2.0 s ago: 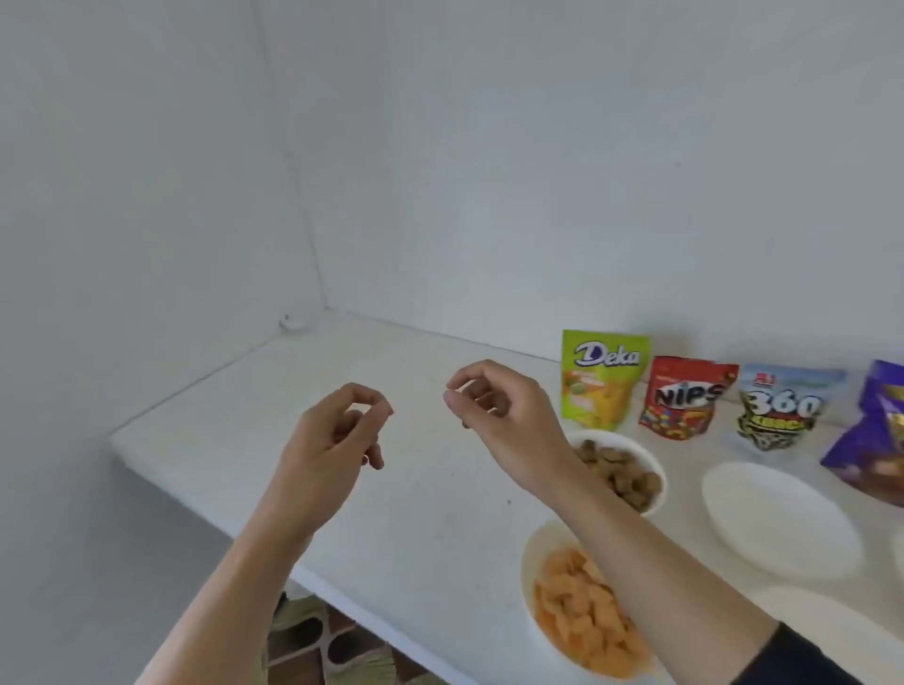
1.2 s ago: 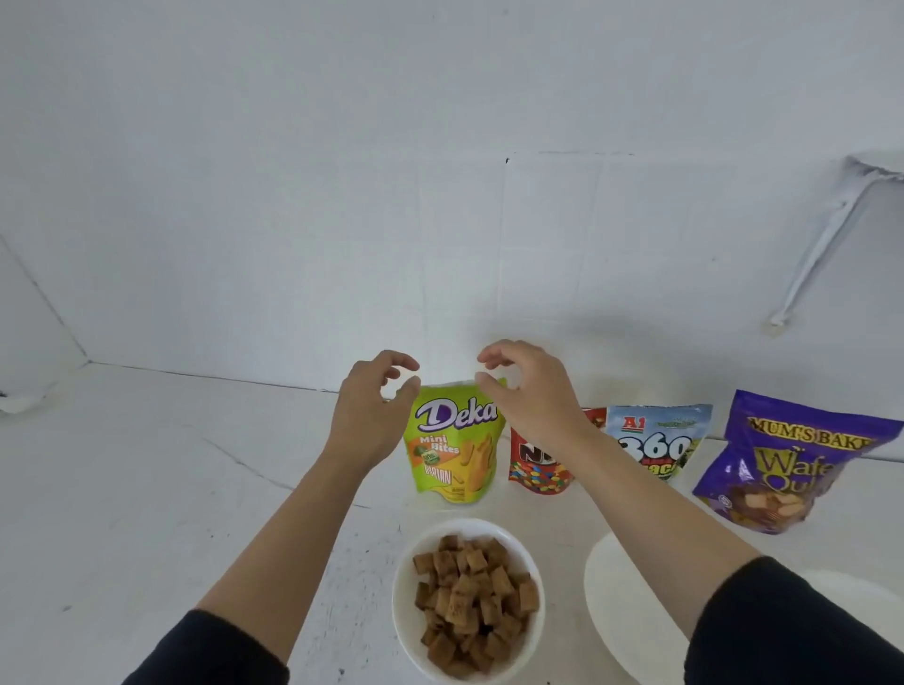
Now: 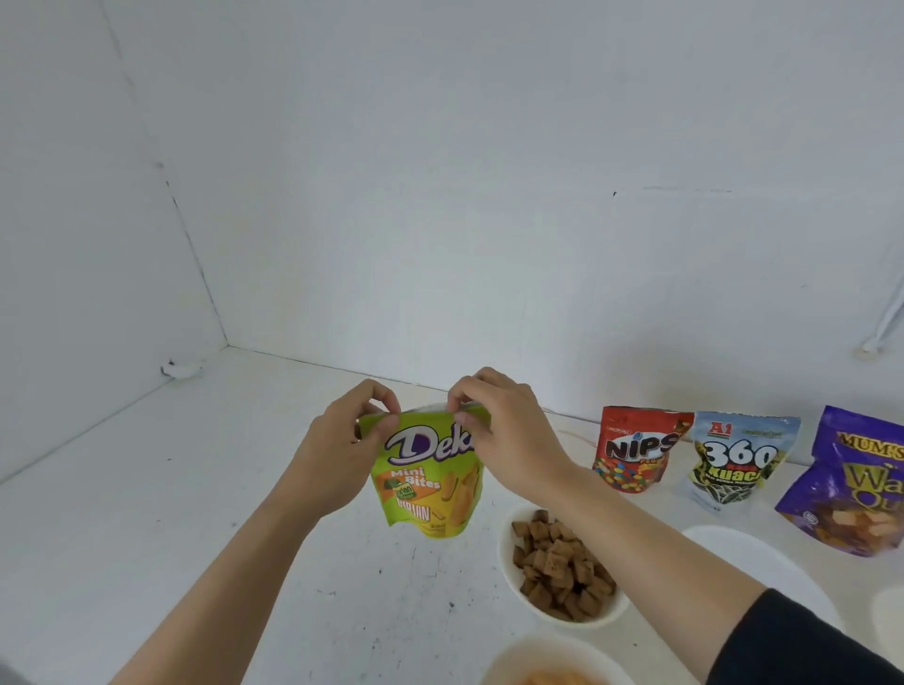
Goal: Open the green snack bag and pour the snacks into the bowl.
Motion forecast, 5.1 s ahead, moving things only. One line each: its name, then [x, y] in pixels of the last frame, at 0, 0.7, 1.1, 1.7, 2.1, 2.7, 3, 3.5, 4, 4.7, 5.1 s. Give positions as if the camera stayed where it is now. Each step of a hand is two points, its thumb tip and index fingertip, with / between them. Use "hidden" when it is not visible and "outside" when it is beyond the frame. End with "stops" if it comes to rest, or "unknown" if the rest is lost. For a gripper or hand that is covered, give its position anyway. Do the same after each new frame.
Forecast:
green Deka snack bag: [428, 470] [376, 559] [376, 560] [372, 564] [370, 575] [380, 586] [384, 577] [375, 555] [384, 550] [380, 545] [394, 486]
left hand: [390, 413]/[394, 419] [345, 510]/[345, 513] [349, 518]/[352, 510] [347, 526]/[347, 515] [360, 516]/[355, 531] [352, 561]/[376, 565] [369, 528]/[386, 522] [321, 496]/[370, 488] [348, 499]/[391, 485] [337, 484]/[354, 479] [387, 524]/[373, 478]
right hand: [464, 416]/[451, 414] [378, 520]/[362, 513] [375, 504]/[371, 509] [367, 509]/[364, 512] [376, 519]/[373, 528] [375, 539]/[383, 530] [386, 547]/[405, 537] [395, 529]/[409, 534] [389, 542]/[398, 543] [373, 545]/[394, 537] [395, 422]/[396, 432]

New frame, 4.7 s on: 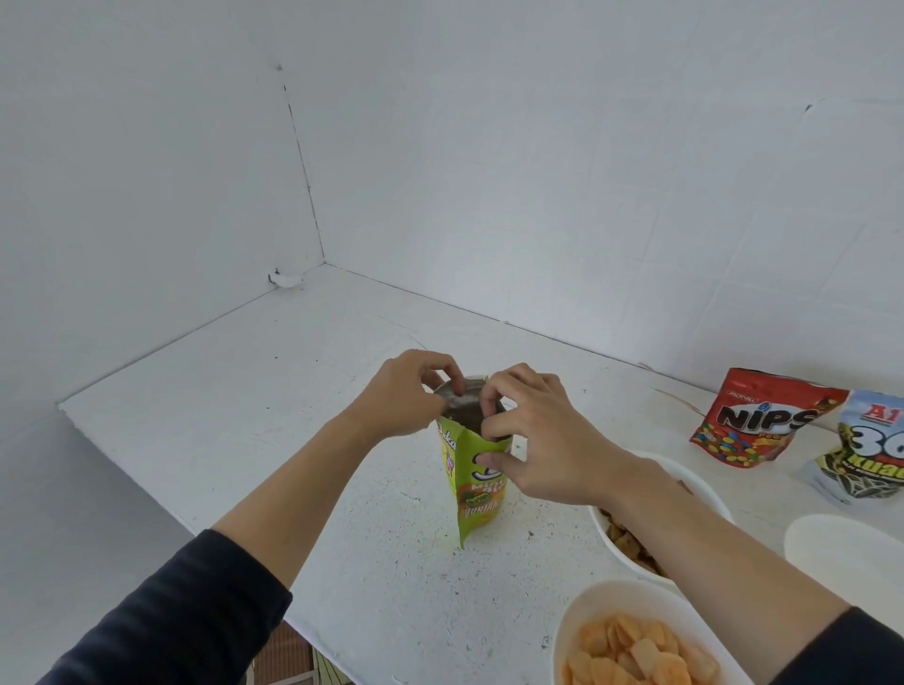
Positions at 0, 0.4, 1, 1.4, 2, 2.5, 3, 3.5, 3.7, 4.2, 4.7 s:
green Deka snack bag: [475, 463] [499, 408] [658, 364] [868, 420] outside [900, 526] outside outside outside outside outside
left hand: [440, 399]/[458, 396] [494, 442]/[479, 398] [581, 372]/[560, 338] [791, 438]/[766, 397] [840, 496]/[833, 431] [844, 506]/[859, 447] [868, 480]/[891, 418] [896, 464]/outside outside [892, 462]/outside outside
right hand: [476, 460]/[496, 456] [516, 342]/[513, 353] [744, 292]/[749, 326] outside outside outside outside outside outside outside outside

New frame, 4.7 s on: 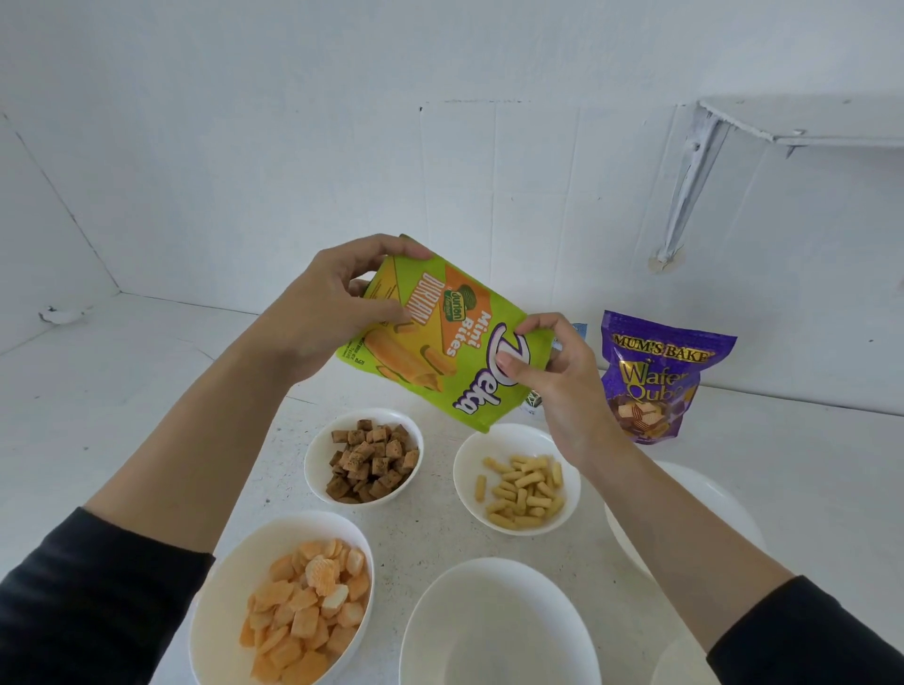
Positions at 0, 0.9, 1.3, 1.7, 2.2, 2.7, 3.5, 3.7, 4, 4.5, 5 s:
green Deka snack bag: [442, 340] [495, 373] [501, 379] [502, 390] [505, 353] [512, 409] [482, 381] [428, 378] [381, 425] [333, 391] [211, 323]
left hand: [408, 316]/[429, 259] [487, 335]/[511, 291] [487, 343]/[522, 301] [486, 401]/[517, 325] [483, 336]/[493, 273] [481, 405]/[493, 385] [464, 350]/[455, 298] [411, 349]/[395, 292] [359, 364]/[367, 322] [272, 329]/[285, 342] [135, 342]/[148, 341]
right hand: [496, 357]/[520, 335] [522, 406]/[547, 389] [516, 409]/[548, 391] [529, 417]/[550, 404] [537, 337]/[576, 300] [528, 403]/[545, 387] [484, 373]/[514, 343] [429, 372]/[456, 341] [373, 404]/[386, 378] [409, 407]/[408, 382] [325, 365]/[337, 332]

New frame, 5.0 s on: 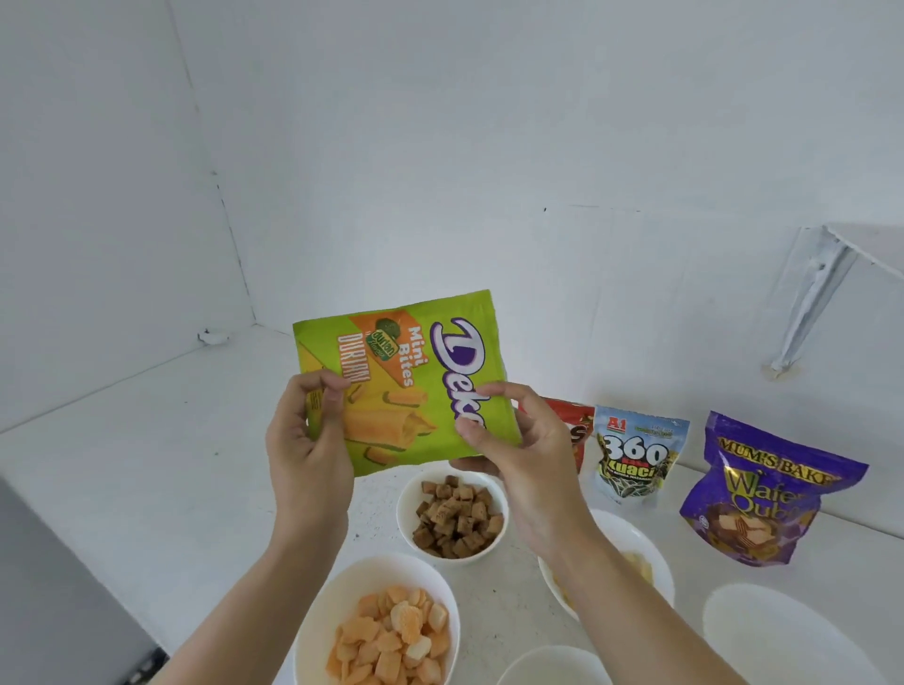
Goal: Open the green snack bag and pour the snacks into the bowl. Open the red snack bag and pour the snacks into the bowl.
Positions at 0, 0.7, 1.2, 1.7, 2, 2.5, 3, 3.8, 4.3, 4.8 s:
green Deka snack bag: [405, 381] outside outside outside outside outside hidden hidden hidden hidden
red Nips snack bag: [562, 431] [562, 431] [562, 431] [562, 431] [562, 431] [562, 431] [562, 431] [562, 431] [547, 441] [472, 384]
left hand: [329, 382]/[345, 385] outside outside outside outside outside outside [530, 374]/[533, 370] [533, 398]/[542, 403] [448, 332]/[460, 337]
right hand: [464, 425]/[476, 398] [2, 516]/outside outside outside outside outside [66, 489]/[72, 495] [578, 375]/[576, 368] [566, 411]/[559, 408] [490, 352]/[482, 345]

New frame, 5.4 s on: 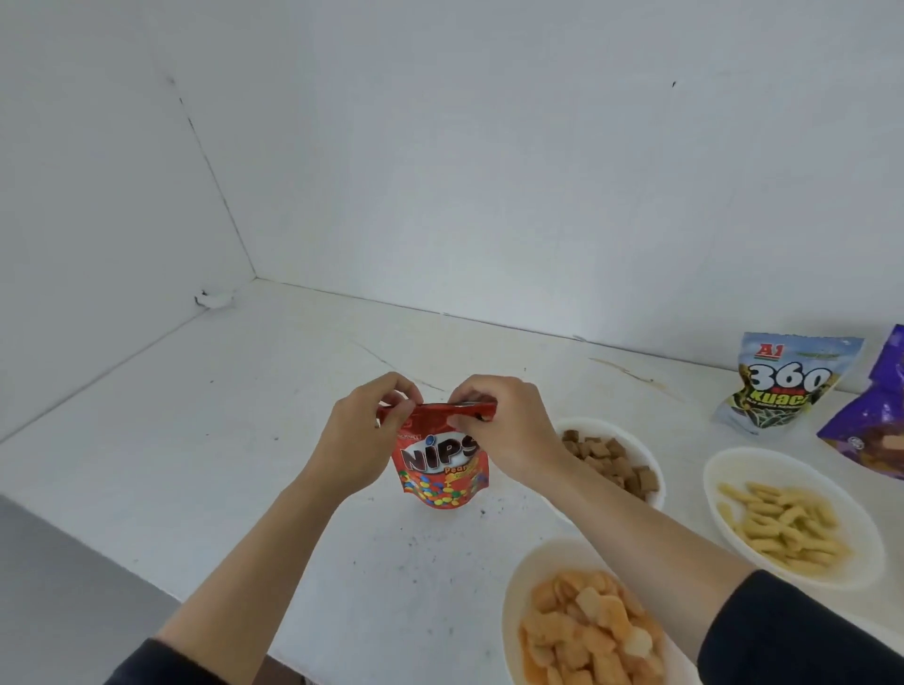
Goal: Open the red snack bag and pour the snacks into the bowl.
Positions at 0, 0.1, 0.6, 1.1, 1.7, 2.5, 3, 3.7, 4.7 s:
red Nips snack bag: [442, 455] [439, 468] [437, 472] [436, 488] [449, 498] [433, 490] [421, 469] [432, 456] [487, 386]
left hand: [405, 399]/[418, 405] [409, 414]/[420, 419] [405, 418]/[421, 424] [414, 444]/[422, 444] [425, 468]/[439, 459] [427, 448]/[448, 445] [400, 411]/[424, 421] [409, 397]/[420, 392] [441, 397]/[443, 379]
right hand: [453, 417]/[449, 410] [453, 432]/[449, 425] [452, 434]/[439, 430] [434, 436]/[438, 439] [440, 450]/[443, 453] [443, 461]/[442, 452] [440, 456]/[437, 451] [431, 444]/[407, 410] [520, 331]/[517, 326]

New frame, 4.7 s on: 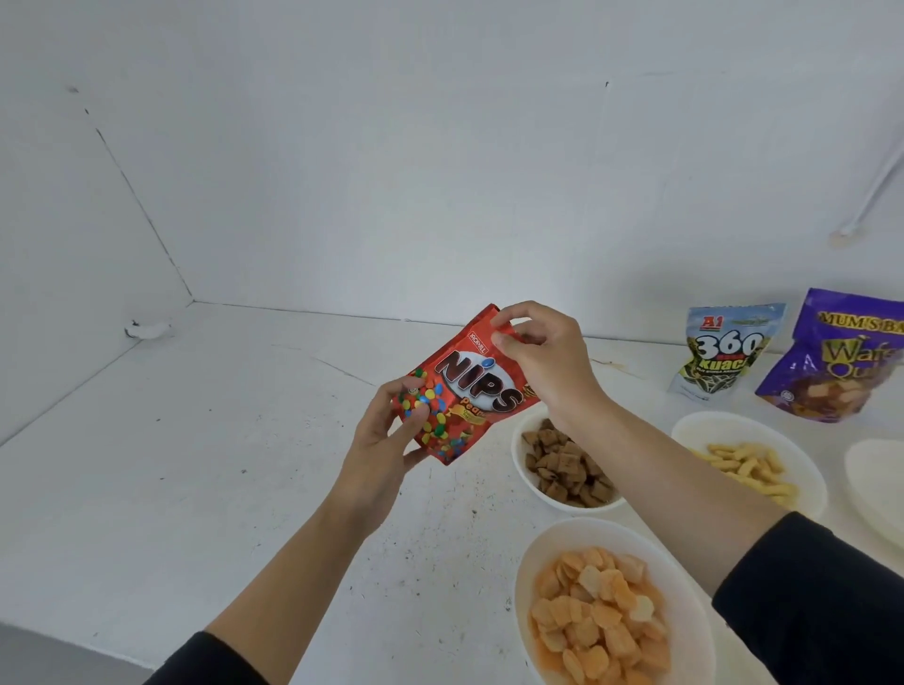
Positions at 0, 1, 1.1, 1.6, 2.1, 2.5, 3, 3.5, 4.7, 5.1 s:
red Nips snack bag: [468, 386] [797, 343] [839, 349] outside outside outside outside outside outside outside
left hand: [425, 403]/[423, 385] [727, 335]/[723, 323] [773, 336]/[759, 324] [862, 374]/[869, 359] [888, 399]/outside [893, 404]/outside outside outside outside outside
right hand: [496, 328]/[493, 323] [859, 319]/[862, 301] [902, 330]/[902, 315] outside outside outside outside outside outside outside

